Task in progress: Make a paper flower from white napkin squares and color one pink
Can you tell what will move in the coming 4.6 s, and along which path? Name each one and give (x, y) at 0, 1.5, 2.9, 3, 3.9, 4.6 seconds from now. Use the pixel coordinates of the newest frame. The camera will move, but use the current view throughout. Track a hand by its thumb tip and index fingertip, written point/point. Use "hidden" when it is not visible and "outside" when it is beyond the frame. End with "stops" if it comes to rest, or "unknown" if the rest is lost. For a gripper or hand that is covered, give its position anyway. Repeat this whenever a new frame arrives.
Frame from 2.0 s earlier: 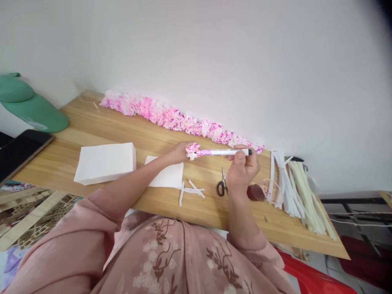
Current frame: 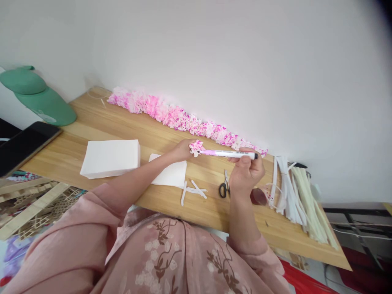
pink marker with white barrel: (228, 154) (229, 154) (231, 152) (229, 153) (230, 153) (238, 151)
left hand: (197, 154)/(196, 152) (199, 155)/(198, 152) (203, 157)/(195, 151) stops
right hand: (245, 155)/(238, 152) (244, 153)/(239, 150) (250, 152)/(243, 149) (247, 153)/(240, 150) (245, 151)/(237, 148) (255, 150)/(244, 146)

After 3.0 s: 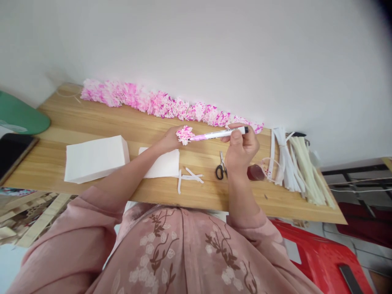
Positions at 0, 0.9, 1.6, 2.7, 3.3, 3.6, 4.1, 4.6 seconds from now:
pink marker with white barrel: (218, 134) (218, 133) (228, 130) (228, 129) (233, 127) (232, 128) (230, 131) (225, 134)
right hand: (236, 130)/(229, 128) (233, 128)/(227, 127) (245, 126)/(234, 124) (247, 122)/(235, 120) (253, 121)/(241, 121) (250, 123)/(237, 120) (247, 124)/(235, 124) (240, 128)/(230, 128)

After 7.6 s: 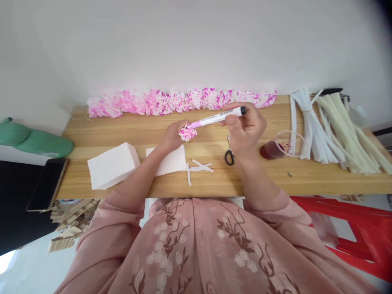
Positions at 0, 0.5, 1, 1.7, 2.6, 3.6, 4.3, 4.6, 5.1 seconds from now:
pink and white paper flower: (187, 132) (182, 128) (178, 121) (175, 118) (202, 128) (200, 134) (199, 131) (199, 134) (198, 135)
pink marker with white barrel: (218, 118) (283, 136) (352, 156) (296, 151) stops
left hand: (193, 133)/(188, 134) (193, 129)/(189, 130) (192, 126)/(189, 127) (188, 115)/(190, 122) (203, 140)/(200, 126) (195, 141)/(192, 131) (189, 134)/(188, 132) (192, 134)/(193, 134) (191, 134)/(193, 134)

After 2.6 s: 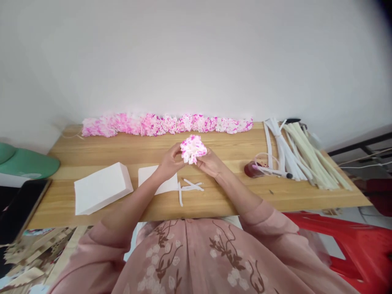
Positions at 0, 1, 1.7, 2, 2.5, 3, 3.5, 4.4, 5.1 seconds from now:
left hand: (194, 161)/(191, 147) (187, 161)/(184, 152) (181, 155)/(180, 152) (184, 155)/(184, 155) (183, 155)/(185, 154) (184, 155)/(184, 153) (186, 157)/(186, 155) (185, 158)/(185, 155) (188, 159)/(189, 153)
right hand: (195, 155)/(191, 148) (190, 160)/(189, 154) (195, 155)/(193, 148) (193, 156)/(193, 153) (193, 155)/(191, 155) (194, 155)/(191, 151) (193, 156)/(191, 156) (192, 160)/(189, 154) (194, 156)/(193, 154)

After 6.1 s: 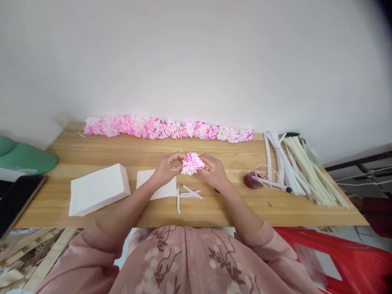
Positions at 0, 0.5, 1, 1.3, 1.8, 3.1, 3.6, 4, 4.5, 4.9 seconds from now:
pink and white paper flower: (192, 163) (193, 166) (193, 163) (199, 163) (278, 124) (285, 136) (277, 137) (271, 137) (265, 138) (257, 138)
left hand: (187, 165)/(187, 162) (185, 167)/(188, 165) (182, 165)/(188, 162) (186, 164)/(188, 159) (193, 169)/(196, 169) (262, 131)/(261, 132) (264, 131)/(265, 136) (258, 136)/(259, 141) (259, 137)/(258, 141) (260, 131)/(263, 137)
right hand: (193, 166)/(191, 164) (193, 164)/(196, 170) (195, 164)/(192, 160) (210, 160)/(205, 159) (285, 124)/(282, 121) (292, 133)/(283, 130) unknown

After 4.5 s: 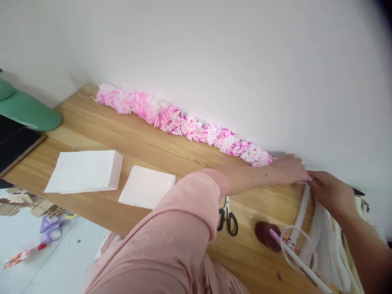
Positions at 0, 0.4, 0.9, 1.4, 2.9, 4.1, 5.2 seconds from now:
pink and white paper flower: (308, 180) (295, 174) (281, 169) (281, 170) (279, 165) (289, 172) (277, 166)
left hand: (300, 177)/(294, 181) (315, 179)/(312, 186) (183, 224)/(195, 211) (250, 233)/(255, 229) (265, 172)/(270, 171) (268, 169)/(268, 171) (259, 173)/(262, 171)

